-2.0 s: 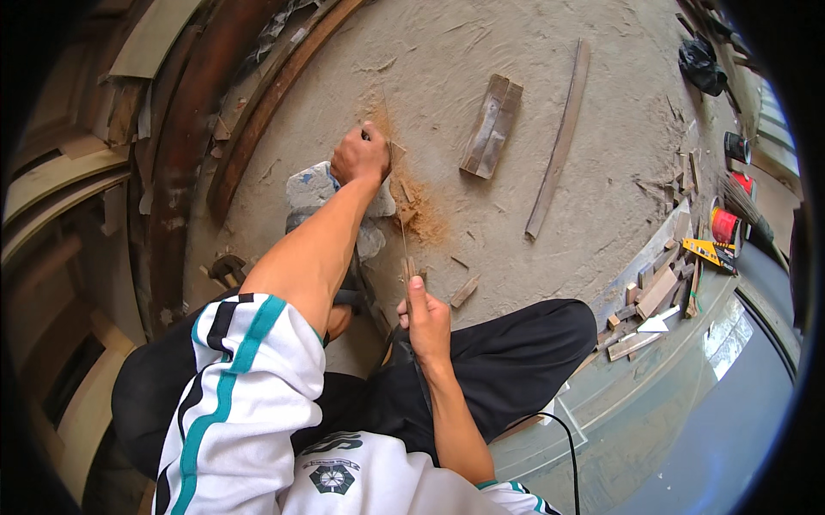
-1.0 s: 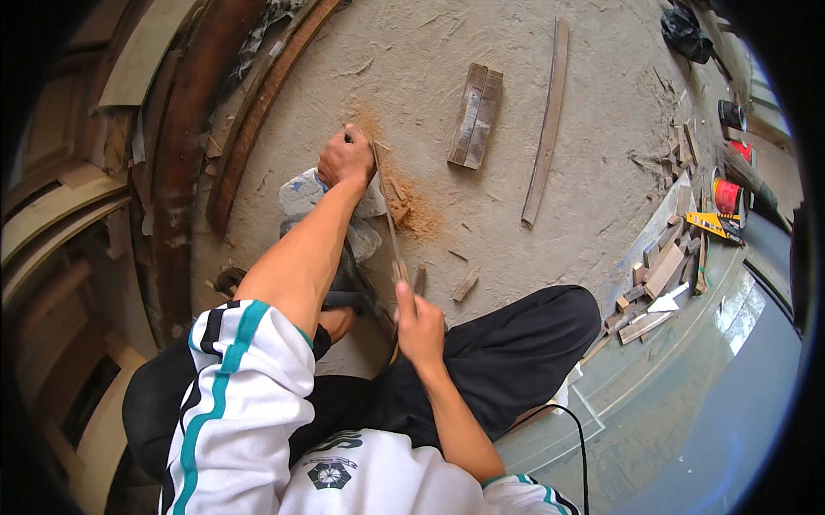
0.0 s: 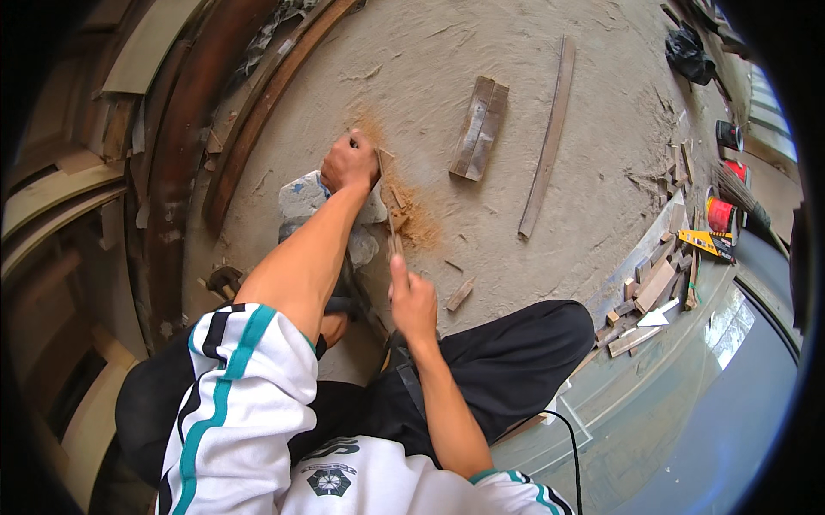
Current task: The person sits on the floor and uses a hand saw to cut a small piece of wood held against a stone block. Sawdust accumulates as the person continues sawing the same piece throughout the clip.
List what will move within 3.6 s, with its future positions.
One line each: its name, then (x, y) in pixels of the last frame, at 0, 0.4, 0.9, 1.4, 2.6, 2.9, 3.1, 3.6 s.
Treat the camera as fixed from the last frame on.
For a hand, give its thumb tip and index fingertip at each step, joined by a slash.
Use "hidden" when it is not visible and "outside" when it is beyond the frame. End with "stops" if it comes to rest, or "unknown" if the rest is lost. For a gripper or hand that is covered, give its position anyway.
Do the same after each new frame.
hand saw with wooden handle: (388, 209) (397, 245) (391, 223) (388, 219) (396, 241) (400, 267) (387, 199) (389, 241)
right hand: (397, 255)/(397, 292) (403, 291)/(402, 326) (398, 273)/(399, 307) (389, 276)/(396, 305) (409, 290)/(403, 327) (411, 309)/(406, 340) (398, 257)/(395, 289) (390, 303)/(395, 324)

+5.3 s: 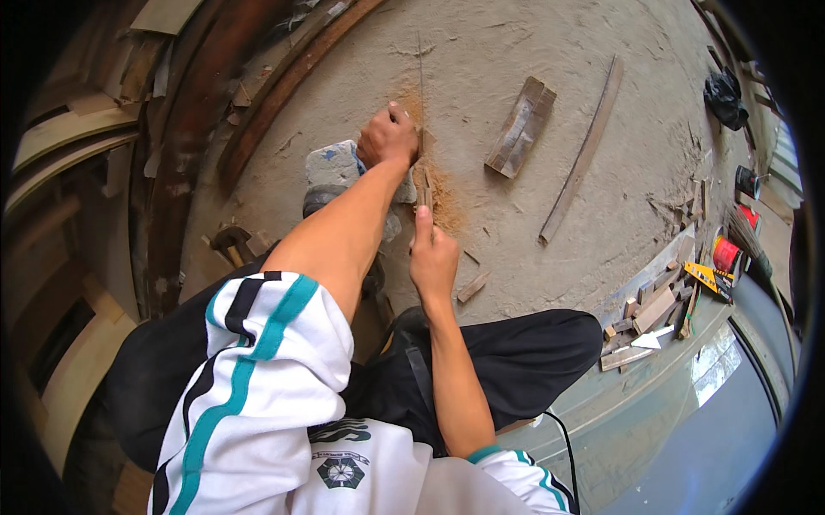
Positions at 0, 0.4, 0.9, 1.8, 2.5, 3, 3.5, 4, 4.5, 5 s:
hand saw with wooden handle: (423, 154) (422, 167) (418, 232) (421, 254) (418, 201) (422, 160) (422, 187) (470, 184) (501, 210) (430, 181)
small dark wood piece: (418, 139) (415, 145) (409, 144) (411, 145) (412, 144) (415, 142) (419, 143) (419, 144) (419, 174) (403, 137)
left hand: (396, 105)/(394, 119) (394, 109)/(390, 124) (390, 105)/(386, 119) (389, 104)/(384, 120) (391, 105)/(386, 121) (397, 102)/(392, 118) (395, 106)/(393, 120) (396, 102)/(393, 113) (416, 181)/(422, 145) (397, 119)/(385, 110)
right hand: (429, 222)/(418, 259) (427, 233)/(416, 270) (421, 275)/(413, 303) (421, 290)/(410, 311) (421, 251)/(413, 279) (432, 217)/(416, 255) (427, 253)/(418, 292) (471, 239)/(451, 278) (492, 271)/(474, 301) (436, 241)/(425, 271)

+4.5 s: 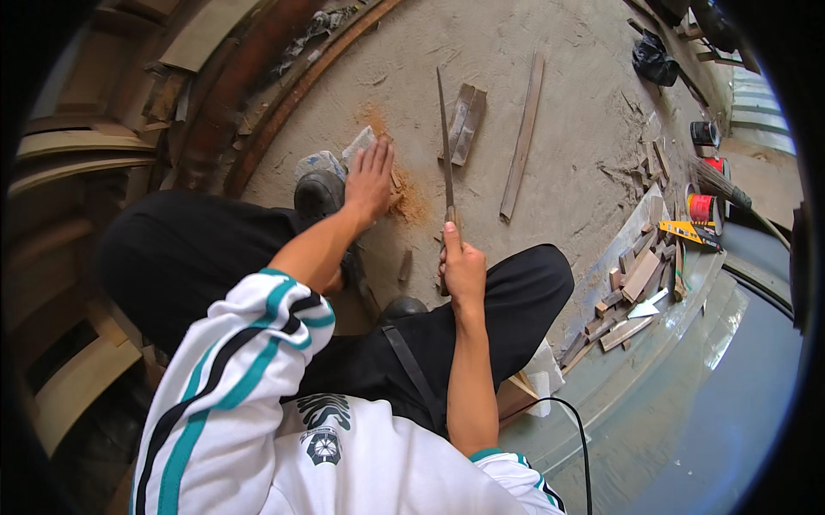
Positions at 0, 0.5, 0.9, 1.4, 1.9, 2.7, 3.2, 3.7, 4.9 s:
hand saw with wooden handle: (447, 174) (392, 165) (387, 170) (385, 156) (384, 164) (387, 194) (378, 160) (386, 202) (392, 209)
small dark wood piece: (389, 174) (374, 147) (379, 148) (381, 151) (380, 154) (376, 155) (371, 159) (372, 162) (376, 155)
left hand: (388, 181)/(388, 150) (367, 131)/(358, 128) (368, 126)/(359, 137) (365, 131)/(360, 139) (364, 131)/(359, 142) (362, 131)/(357, 141) stops
right hand: (450, 224)/(443, 260) (402, 211)/(400, 248) (394, 214)/(397, 251) (389, 201)/(389, 241) (388, 197)/(387, 235) (391, 226)/(389, 255) (381, 206)/(384, 237) (391, 238)/(393, 279) (396, 236)/(396, 264)

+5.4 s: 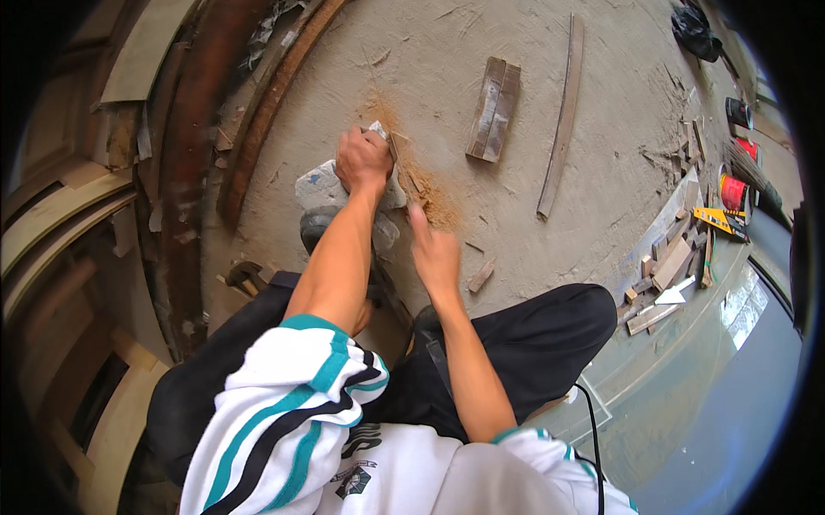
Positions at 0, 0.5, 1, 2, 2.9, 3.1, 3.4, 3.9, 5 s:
hand saw with wooden handle: (400, 170) (403, 180) (416, 215) (421, 229) (403, 176) (420, 245) (399, 181) (413, 213) (400, 169)
right hand: (415, 230)/(421, 264) (422, 228)/(421, 250) (426, 263)/(424, 270) (428, 258)/(428, 285) (420, 241)/(422, 268) (425, 278)/(426, 291) (415, 234)/(416, 257) (420, 262)/(421, 269) (417, 225)/(417, 253)

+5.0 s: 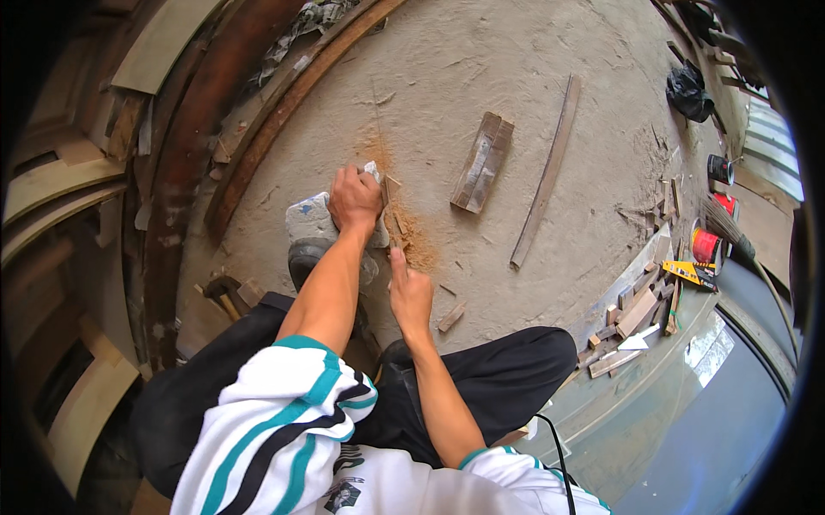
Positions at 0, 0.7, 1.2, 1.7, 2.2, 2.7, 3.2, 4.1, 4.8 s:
hand saw with wooden handle: (389, 212) (403, 270) (390, 219) (389, 227) (394, 262) (400, 286) (403, 274) (401, 276) (389, 222)
right hand: (399, 268)/(395, 294) (410, 310)/(404, 333) (398, 288)/(397, 297) (398, 272)/(394, 292) (398, 298)/(395, 315) (404, 325)/(403, 337) (408, 316)/(404, 342) (405, 314)/(398, 334) (399, 280)/(394, 305)

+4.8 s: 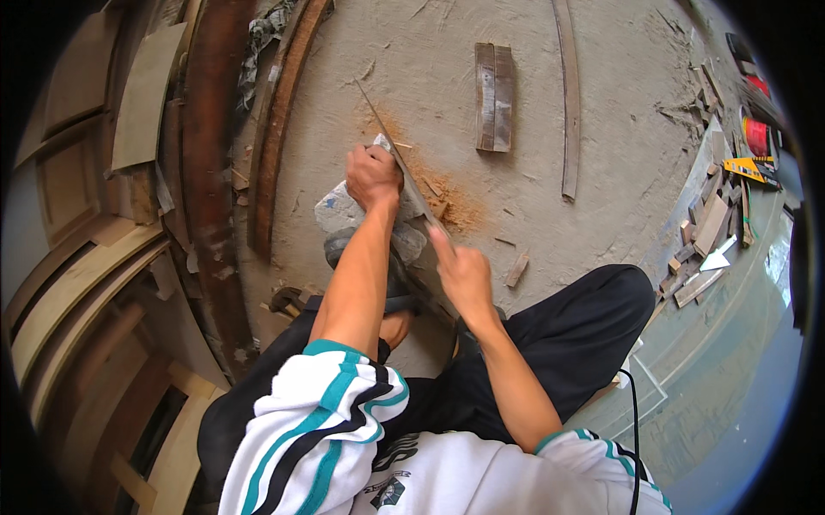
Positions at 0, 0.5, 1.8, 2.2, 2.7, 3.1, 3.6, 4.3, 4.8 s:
hand saw with wooden handle: (412, 187) (406, 173) (434, 239) (437, 232) (441, 268) (444, 265) (435, 245) (439, 264) (426, 216)
small dark wood piece: (398, 167) (398, 170) (389, 164) (398, 160) (401, 156) (399, 156) (399, 151) (403, 151) (403, 156)
right hand: (439, 243)/(446, 269) (429, 229)/(426, 214) (447, 274)/(452, 292) (453, 286)/(458, 306) (453, 340)/(457, 329) (465, 331)/(459, 322) (472, 304)/(462, 326) (460, 304)/(457, 345) (450, 271)/(450, 310)

